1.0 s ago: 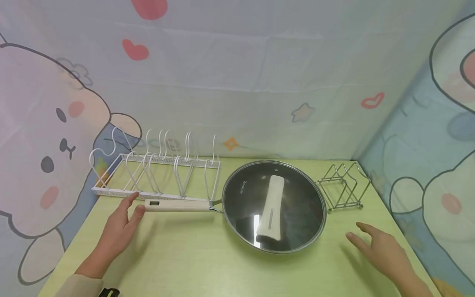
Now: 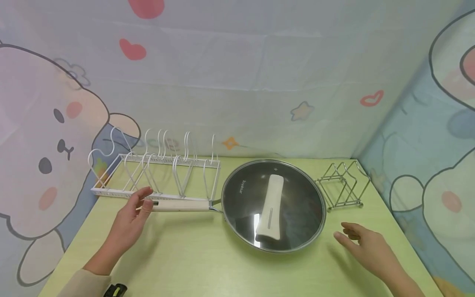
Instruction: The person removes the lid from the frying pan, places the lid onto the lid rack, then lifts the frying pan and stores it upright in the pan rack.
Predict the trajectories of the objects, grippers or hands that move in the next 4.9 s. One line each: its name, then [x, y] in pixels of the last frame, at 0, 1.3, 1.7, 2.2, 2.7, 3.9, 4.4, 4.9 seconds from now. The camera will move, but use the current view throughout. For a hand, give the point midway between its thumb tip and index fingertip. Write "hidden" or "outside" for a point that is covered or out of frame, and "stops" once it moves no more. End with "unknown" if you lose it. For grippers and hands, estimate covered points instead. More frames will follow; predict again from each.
left hand: [155, 191] [171, 200] [171, 201] [173, 203] [173, 203] stops
right hand: [330, 224] [317, 233] [315, 235] [312, 235] [311, 236] stops

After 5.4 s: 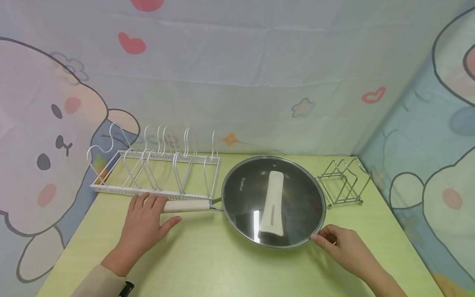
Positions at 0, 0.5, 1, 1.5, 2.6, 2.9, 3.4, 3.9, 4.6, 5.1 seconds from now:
black frying pan with cream handle: [273, 203] [273, 203] [273, 202] [273, 202] [271, 197] [271, 197] [272, 196] [273, 195] [278, 192] [282, 189]
left hand: [175, 206] [179, 208] [179, 213] [178, 217] [198, 243] [201, 245] [203, 245] [206, 244] [217, 243] [222, 241]
right hand: [307, 233] [307, 233] [306, 235] [303, 237] [297, 252] [296, 253] [293, 254] [291, 253] [288, 254] [283, 254]

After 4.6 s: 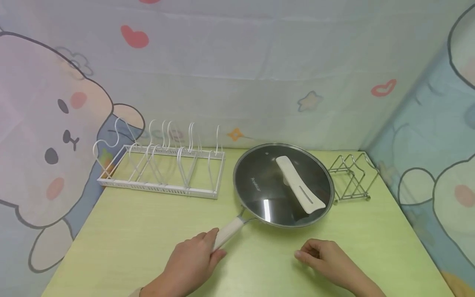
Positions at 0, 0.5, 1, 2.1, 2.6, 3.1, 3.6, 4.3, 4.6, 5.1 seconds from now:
black frying pan with cream handle: [283, 187] [287, 184] [289, 182] stops
left hand: [221, 238] [226, 236] [233, 233] [244, 236] [246, 239] [249, 239] stops
right hand: [292, 250] [288, 249] [280, 247] stops

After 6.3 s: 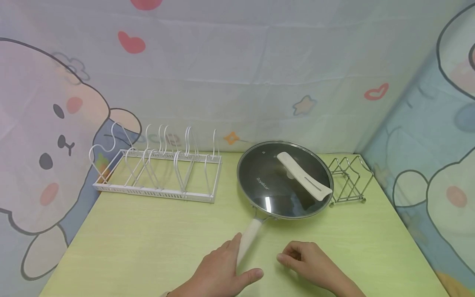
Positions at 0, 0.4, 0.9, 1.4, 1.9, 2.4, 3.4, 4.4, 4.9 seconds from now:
right hand: [275, 252] [275, 252] [274, 252] [270, 252] [269, 251] [273, 244] [285, 167] stops

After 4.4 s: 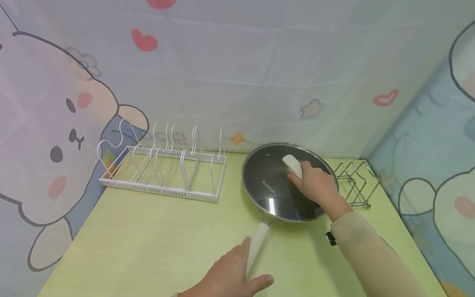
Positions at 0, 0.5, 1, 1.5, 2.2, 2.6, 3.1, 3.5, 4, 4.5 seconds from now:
glass lid with cream handle: [290, 182] [291, 178] [291, 176] [291, 176] [297, 168] [314, 161] [344, 150] [363, 148] [388, 135] [405, 131]
left hand: [256, 250] [256, 250] [255, 249] [256, 249] [254, 247] [253, 249] [256, 223] [271, 198] [310, 187] [327, 197]
right hand: [291, 169] [291, 167] [291, 166] [291, 165] [297, 160] [312, 154] [338, 146] [355, 146] [373, 139] [379, 140]

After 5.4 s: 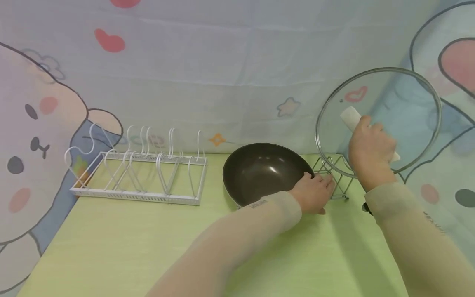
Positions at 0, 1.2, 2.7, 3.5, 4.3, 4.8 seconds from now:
glass lid with cream handle: [379, 123] [358, 147] [360, 156] stops
left hand: [324, 195] [325, 194] [320, 192] [257, 190] [232, 254] [234, 257]
right hand: [355, 133] [336, 148] [337, 159] [328, 162] [283, 202] [280, 216]

